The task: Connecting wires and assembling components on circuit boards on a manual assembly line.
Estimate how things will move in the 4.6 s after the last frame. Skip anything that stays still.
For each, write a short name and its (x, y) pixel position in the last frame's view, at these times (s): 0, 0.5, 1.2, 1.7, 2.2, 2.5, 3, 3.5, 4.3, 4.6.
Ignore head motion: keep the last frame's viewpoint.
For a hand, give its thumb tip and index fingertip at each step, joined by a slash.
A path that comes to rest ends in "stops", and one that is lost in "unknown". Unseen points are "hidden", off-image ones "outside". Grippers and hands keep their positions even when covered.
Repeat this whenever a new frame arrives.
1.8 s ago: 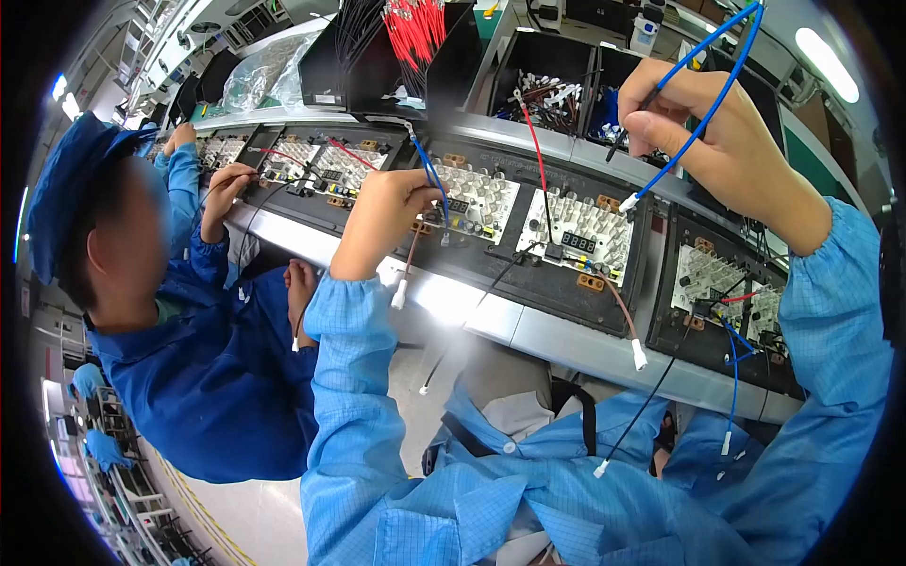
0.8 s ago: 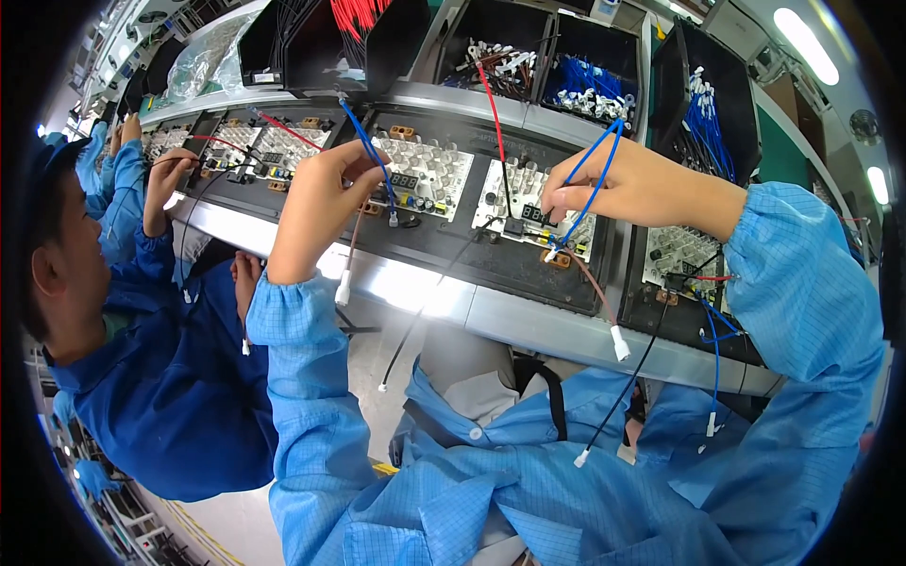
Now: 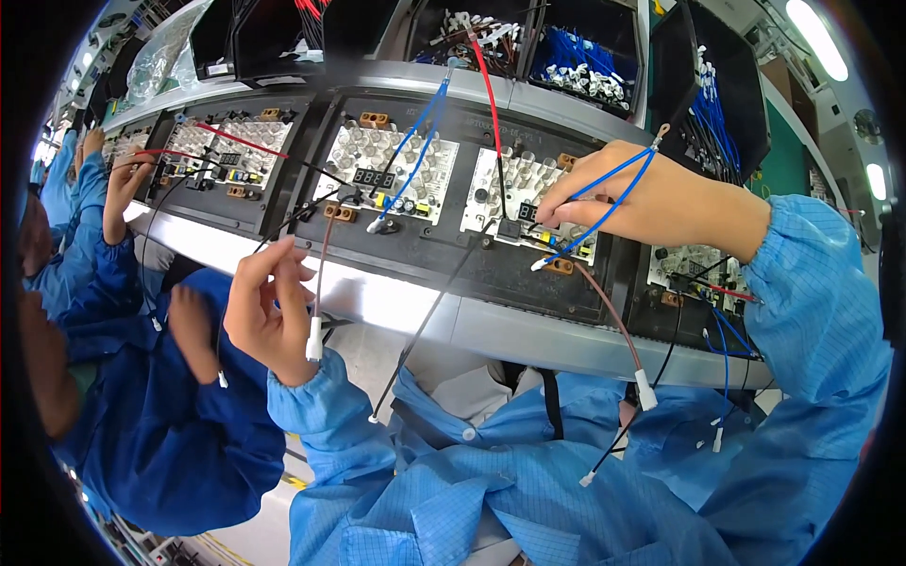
blue forked wire with ring terminal: (616, 188) (648, 223) (591, 198) (628, 214) stops
blue wire with white sleeve: hidden hidden hidden hidden hidden hidden (682, 94) (793, 20) (177, 99) (295, 81)
blue wire with white sleeve: hidden hidden hidden hidden hidden hidden (684, 100) (800, 35) (363, 112) outside
left hand: (284, 258)/(285, 238) (313, 273)/(314, 258) (306, 272)/(301, 254) (301, 253)/(299, 235) (302, 246)/(301, 231) (302, 246)/(300, 228) (305, 244)/(304, 228) (290, 305)/(297, 291) (281, 158)/(290, 165) (354, 158)/(350, 150)
right hand: (565, 221)/(550, 220) (587, 241)/(568, 234) (550, 226)/(536, 218) (714, 66)/(711, 73) (686, 124)/(696, 136) (690, 67)/(699, 82) (677, 99)/(691, 116) (784, 1)/(785, 22) (297, 52)/(385, 70) (648, 30)/(650, 63)

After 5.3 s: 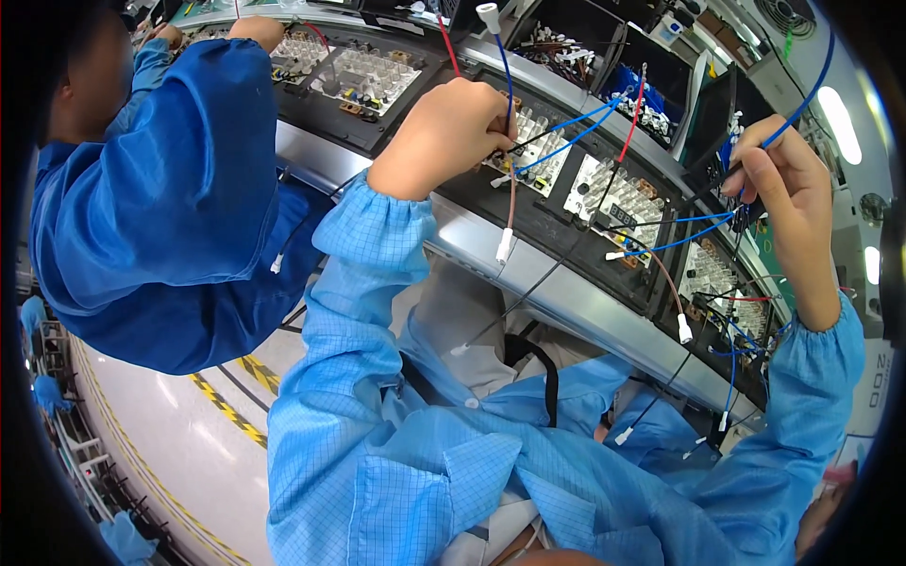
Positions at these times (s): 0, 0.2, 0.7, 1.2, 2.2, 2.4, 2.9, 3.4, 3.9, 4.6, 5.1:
blue wire with white sleeve: (507, 74) (508, 81) (509, 92) (517, 125) (458, 172) (463, 151) stops
blue wire with white sleeve: (804, 105) (808, 110) (803, 101) (802, 113) (681, 243) (682, 272) (705, 250) (703, 257) (690, 255) (718, 253) (692, 264)
left hand: (503, 142)/(502, 134) (502, 146)/(497, 137) (508, 147)/(500, 139) (500, 154)/(503, 153) (473, 148)/(500, 135) (424, 166)/(452, 140) (461, 225)/(472, 217) (469, 223)/(476, 214) (458, 224)/(463, 214) (447, 211)/(463, 202) (457, 208)/(466, 203)
right hand: (747, 151)/(738, 160) (749, 160)/(740, 168) (746, 161)/(740, 168) (741, 174)/(735, 182) (660, 237)/(655, 219) (665, 249)/(652, 234) (665, 233)/(664, 223) (658, 229)/(653, 214) (656, 230)/(649, 216) (673, 219)/(671, 211) (671, 234)/(665, 219)

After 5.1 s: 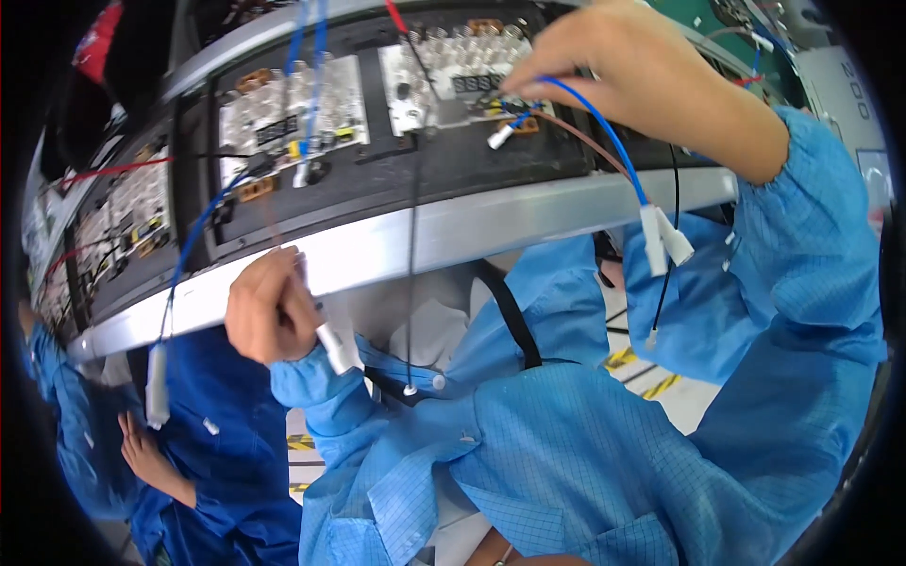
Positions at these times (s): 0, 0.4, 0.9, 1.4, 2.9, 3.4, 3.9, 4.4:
blue wire with white sleeve: (602, 120) (605, 211) stops
left hand: (286, 263)/(285, 254) (287, 270)/(284, 268) (227, 317)/(180, 301) (252, 310)/(226, 276) (239, 302)/(221, 274) (176, 200)/(160, 132) (158, 243)/(132, 202) (418, 345)/(434, 346)

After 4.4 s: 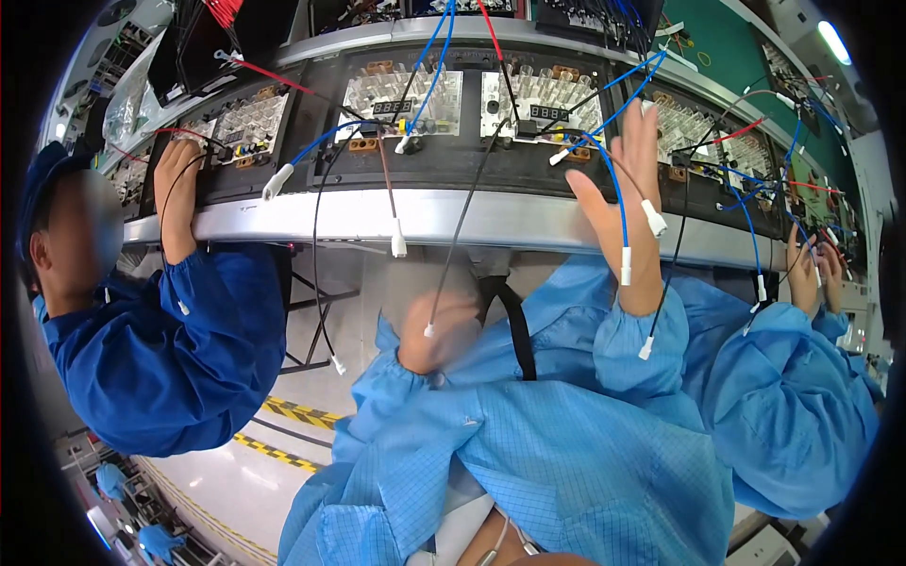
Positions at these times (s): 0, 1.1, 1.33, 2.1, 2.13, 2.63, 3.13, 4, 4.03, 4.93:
blue forked wire with ring terminal: (627, 89) (593, 126) (583, 158) (544, 206) (545, 207) (557, 234) (561, 227) (568, 216) (570, 207) (550, 177)
blue wire with white sleeve: (617, 185) (648, 176) (635, 201) (597, 231) (597, 232) (594, 246) (593, 242) (590, 243) (589, 242) (585, 235)
red and black wire with ring terminal: (497, 45) (497, 45) (497, 45) (501, 44) (502, 45) (509, 73) (519, 208) (503, 208) (501, 207) (499, 150)
brown wire with white sleeve: (628, 174) (664, 179) (656, 220) (605, 246) (607, 249) (601, 265) (601, 265) (596, 264) (597, 262) (604, 256)
left hand: (443, 310)/(456, 314) (512, 211)/(542, 174) (509, 197)/(538, 165) (487, 162)/(515, 110) (489, 153)/(513, 101) (521, 101)/(533, 80) (507, 177)/(539, 146) (509, 194)/(536, 129) (509, 192)/(532, 125) (319, 308)/(327, 302)
right hand: (578, 173)/(645, 106) (579, 134)/(567, 131) (580, 149)/(567, 148) (567, 194)/(558, 179) (566, 194)/(557, 179) (563, 200)/(557, 180) (564, 197)/(555, 176) (560, 201)/(552, 164) (563, 201)/(558, 161) (572, 77)/(546, 29)

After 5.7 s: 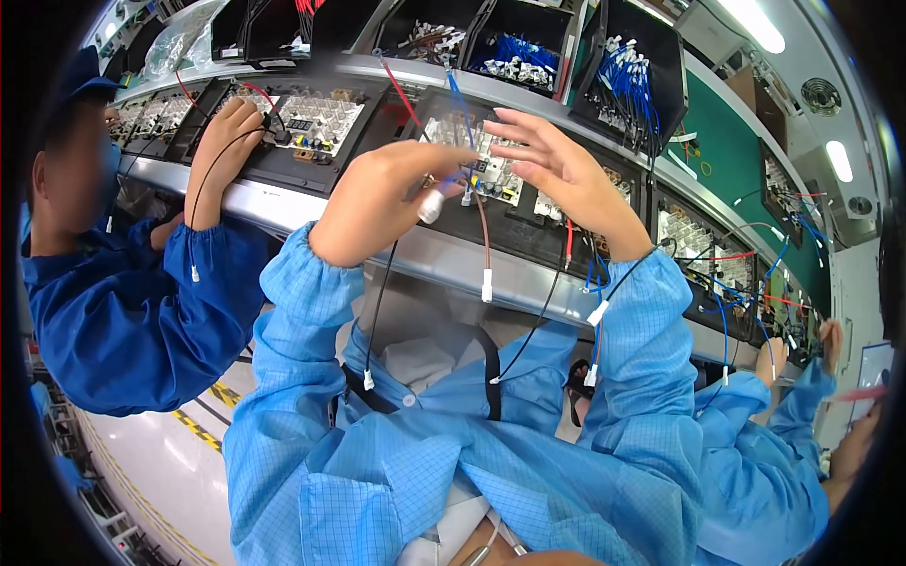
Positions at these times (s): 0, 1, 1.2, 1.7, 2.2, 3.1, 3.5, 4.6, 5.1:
blue forked wire with ring terminal: (462, 110) (462, 110) (462, 110) (462, 110) (462, 110) (478, 141) (470, 175) (536, 213) (556, 196)
blue wire with white sleeve: (447, 184) (447, 184) (447, 184) (447, 184) (446, 185) (455, 197) (477, 195) (559, 227) (589, 198)
red and black wire with ring terminal: (408, 106) (408, 106) (408, 106) (408, 106) (408, 106) (408, 106) (408, 106) (455, 177) (497, 156)
brown wire with white sleeve: (486, 238) (486, 238) (486, 238) (486, 238) (486, 238) (472, 256) (481, 219) (547, 238) (581, 213)
left hand: (443, 191)/(466, 158) (457, 181)/(477, 109) (456, 183)/(495, 120) (394, 177)/(435, 129) (415, 178)/(433, 156) (440, 184)/(441, 169) (404, 172)/(411, 158) (437, 187)/(449, 183) (488, 188)/(486, 177)
right hand: (517, 168)/(497, 120) (522, 159)/(500, 128) (542, 164)/(520, 132) (652, 290)/(640, 251) (733, 376)/(724, 343) (476, 199)/(466, 167) (467, 199)/(465, 175) (522, 229)/(515, 212) (538, 230)/(530, 221)

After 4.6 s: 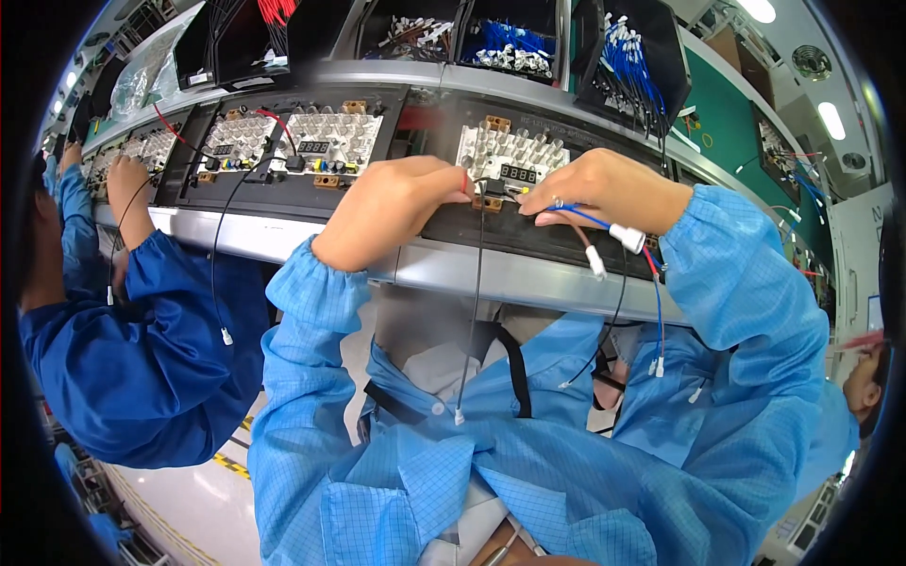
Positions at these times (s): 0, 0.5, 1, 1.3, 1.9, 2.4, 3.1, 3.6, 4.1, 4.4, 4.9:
blue forked wire with ring terminal: (562, 208) (583, 186) (566, 186) (557, 202) (559, 244) (566, 210) (568, 218) stops
blue wire with white sleeve: (590, 219) (618, 185) (592, 177) (575, 202) (574, 270) (539, 276) stops
red and black wire with ring terminal: (650, 259) (650, 259) (650, 259) (650, 259) (650, 259) (650, 259) (650, 259) (650, 259) (650, 259) (673, 230) (624, 200)
red and black wire with ring terminal: (466, 181) (510, 151) (521, 188) (523, 197) (508, 268) (496, 247) (473, 190) (490, 184) (494, 187) (508, 208) (492, 247)
brown wire with white sleeve: (580, 233) (614, 201) (596, 191) (592, 209) (585, 274) (561, 299) stops
left hand: (448, 195)/(459, 188) (505, 188)/(501, 176) (501, 214)/(498, 202) (500, 225)/(495, 210) (490, 240)/(498, 223) (476, 213)/(523, 195) (473, 183)/(500, 173) (473, 183)/(493, 177) (475, 188)/(482, 187) (488, 195)/(493, 186) (482, 210)/(492, 193)
right hand: (546, 227)/(535, 210) (565, 226)/(553, 217) (564, 228)/(551, 219) (558, 240)/(552, 231) (561, 247)/(548, 227) (588, 221)/(537, 196) (678, 47)/(657, 39) (655, 82)/(636, 76) (667, 160)/(649, 147) (650, 208)/(636, 196) (629, 212)/(623, 203)

